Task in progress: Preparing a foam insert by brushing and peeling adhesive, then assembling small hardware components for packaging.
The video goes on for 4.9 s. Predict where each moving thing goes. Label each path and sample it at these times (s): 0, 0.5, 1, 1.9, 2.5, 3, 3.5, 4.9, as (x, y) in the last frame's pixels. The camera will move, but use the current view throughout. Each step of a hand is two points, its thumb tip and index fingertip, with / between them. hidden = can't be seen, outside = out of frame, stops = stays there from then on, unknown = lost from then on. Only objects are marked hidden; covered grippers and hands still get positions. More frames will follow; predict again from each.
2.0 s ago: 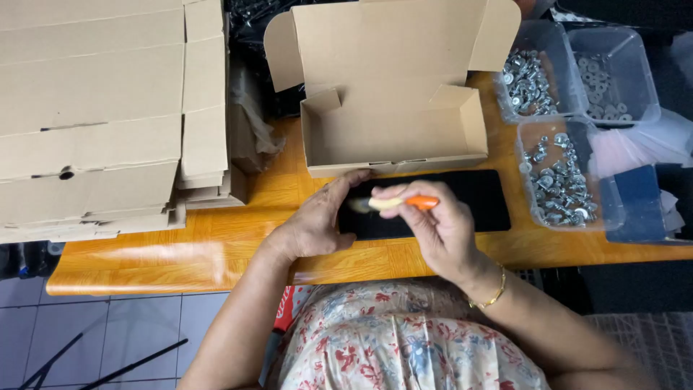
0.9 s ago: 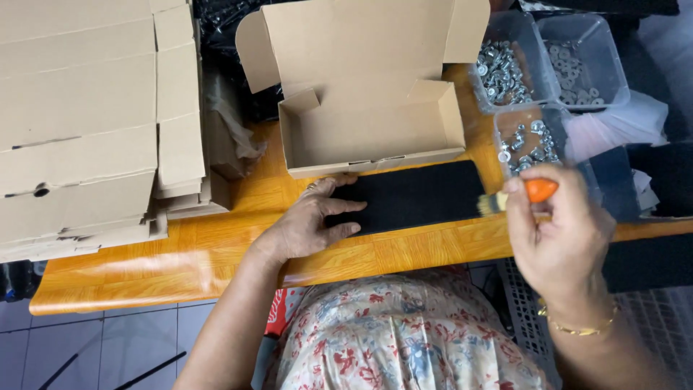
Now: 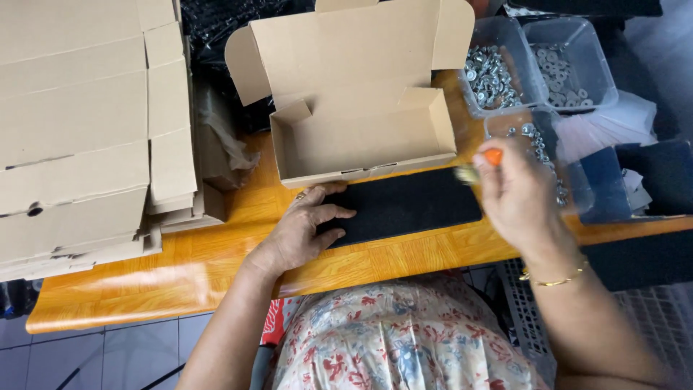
paintbrush with orange and cream handle: (479, 166) (502, 197) (502, 203) (432, 195) (363, 197) (360, 245) (425, 206) (439, 190)
left hand: (344, 231)/(354, 216) (341, 231)/(352, 213) (341, 232)/(352, 214) (336, 238)/(343, 191) (341, 242)/(343, 182) (358, 267)/(345, 180) (352, 239)/(349, 188) (348, 241)/(349, 195)
right hand: (478, 160)/(479, 153) (497, 185)/(503, 179) (495, 200)/(497, 197) (429, 191)/(424, 187) (361, 201)/(357, 195) (365, 243)/(356, 240) (433, 205)/(425, 195) (442, 194)/(435, 187)

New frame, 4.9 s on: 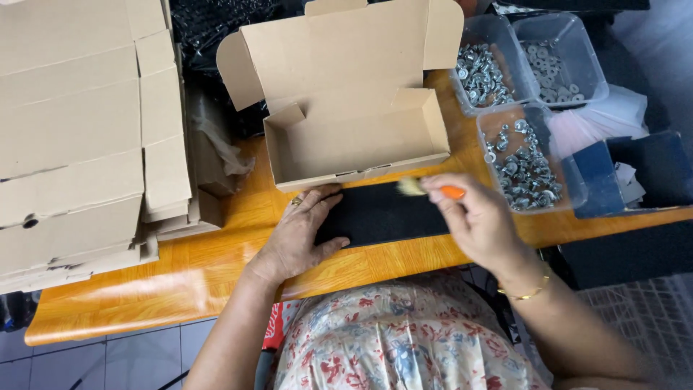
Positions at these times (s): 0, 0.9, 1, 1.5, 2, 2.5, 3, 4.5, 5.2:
paintbrush with orange and cream handle: (431, 190) (459, 224) (426, 219) (533, 224) (598, 226) (440, 196) (442, 215) (352, 255) (466, 213)
left hand: (344, 243)/(343, 197) (346, 246)/(336, 189) (344, 250)/(330, 188) (325, 232)/(335, 226) (351, 269)/(362, 255) (357, 246)/(355, 217) (357, 246)/(357, 216) (319, 211)/(345, 189) (350, 237)/(352, 206)
right hand: (435, 193)/(427, 187) (456, 227)/(444, 220) (425, 227)/(418, 220) (548, 215)/(539, 209) (649, 244)/(630, 224) (447, 207)/(439, 199) (451, 224)/(443, 213) (354, 268)/(344, 271) (473, 234)/(469, 217)

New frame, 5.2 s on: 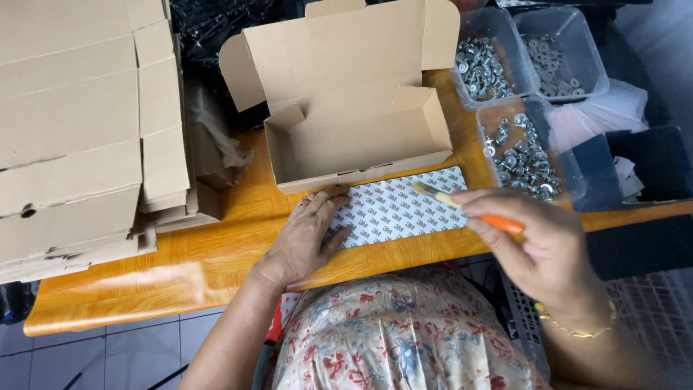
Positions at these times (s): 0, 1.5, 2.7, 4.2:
paintbrush with orange and cream handle: (463, 206) (467, 208) (405, 291) (390, 245)
left hand: (348, 230)/(350, 200) (358, 254)/(356, 205) (332, 241)/(351, 202) (334, 213)/(333, 193)
right hand: (470, 227)/(466, 210) (467, 219)/(468, 205) (414, 320)/(401, 307) (394, 274)/(388, 262)

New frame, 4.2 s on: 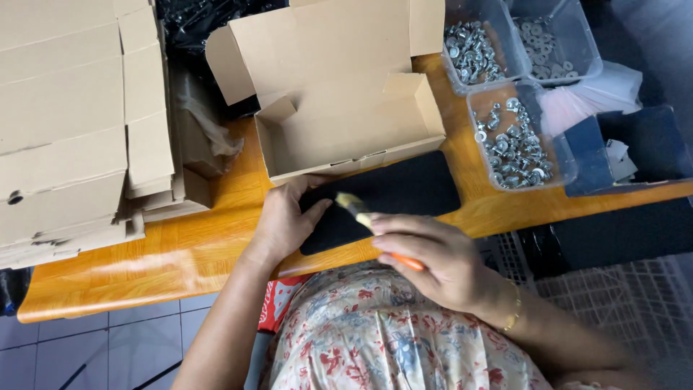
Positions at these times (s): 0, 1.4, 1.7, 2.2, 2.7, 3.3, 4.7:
paintbrush with orange and cream handle: (376, 227) (465, 183) (356, 207) (393, 216) (363, 217) (341, 231) (489, 187)
left hand: (327, 201)/(325, 181) (325, 187)/(315, 195) (319, 191)/(321, 190) (324, 195)/(322, 181) (321, 209)/(321, 183) (297, 208)/(319, 182) (317, 212)/(318, 187)
right hand: (380, 257)/(373, 245) (459, 180)/(456, 173) (367, 233)/(351, 226) (406, 245)/(391, 231) (375, 245)/(362, 241) (353, 247)/(343, 239) (482, 194)/(479, 187)

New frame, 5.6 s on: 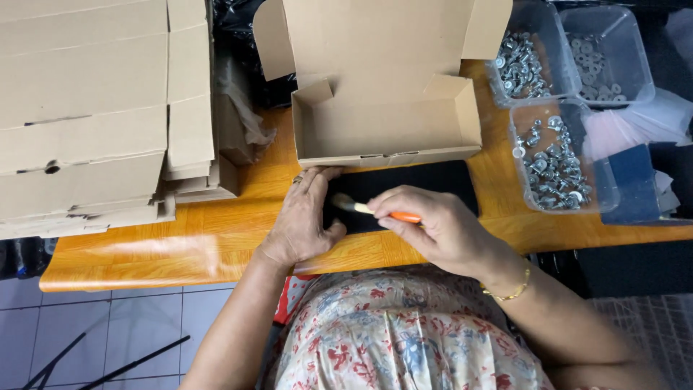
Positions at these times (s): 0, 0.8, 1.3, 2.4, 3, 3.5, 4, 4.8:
black foam pad with printed adhesive backing: (395, 196) (398, 196) (398, 197) (397, 197) (399, 217) (432, 196) (427, 214) (420, 126)
paintbrush with orange and cream handle: (375, 210) (405, 216) (455, 186) (545, 214) (547, 197) (576, 233) (632, 229) (614, 64)
left hand: (339, 225)/(341, 171) (346, 224)/(350, 180) (345, 222)/(350, 178) (355, 207)/(349, 181) (349, 209)/(351, 198) (357, 219)/(361, 217) (403, 234)/(401, 239) (350, 138)/(344, 139)
right hand: (384, 219)/(375, 216) (411, 219)/(404, 215) (466, 188)/(462, 176) (548, 202)/(553, 198) (564, 205)/(563, 201) (588, 223)/(585, 214) (646, 282)/(637, 268) (621, 92)/(626, 76)

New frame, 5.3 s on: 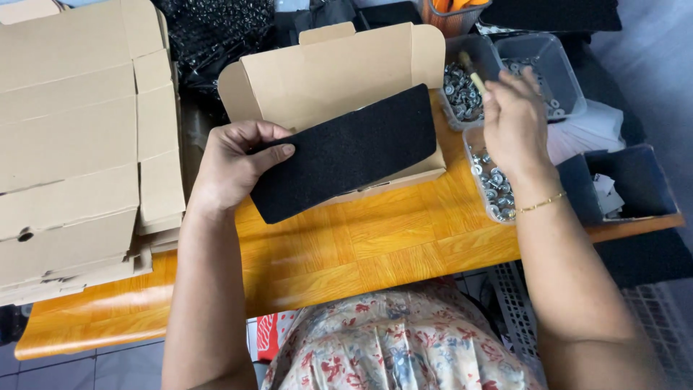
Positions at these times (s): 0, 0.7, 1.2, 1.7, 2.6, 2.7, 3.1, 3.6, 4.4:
black foam pad with printed adhesive backing: (344, 153) (353, 164) (356, 172) (354, 176) (343, 168) stops
left hand: (292, 149)/(291, 140) (302, 156)/(314, 137) (311, 173)/(312, 170) (355, 233)/(328, 168) (319, 213)/(306, 177) (317, 211)/(308, 183) (312, 202)/(305, 198) (334, 208)/(333, 190) (337, 208)/(335, 194)
right hand: (487, 94)/(484, 84) (411, 148)/(413, 117) (405, 159)/(411, 142) (386, 173)/(386, 156) (381, 198)/(387, 178) (380, 198)/(389, 184) (379, 193)/(394, 193) (384, 202)/(388, 189) (349, 165)/(387, 162)

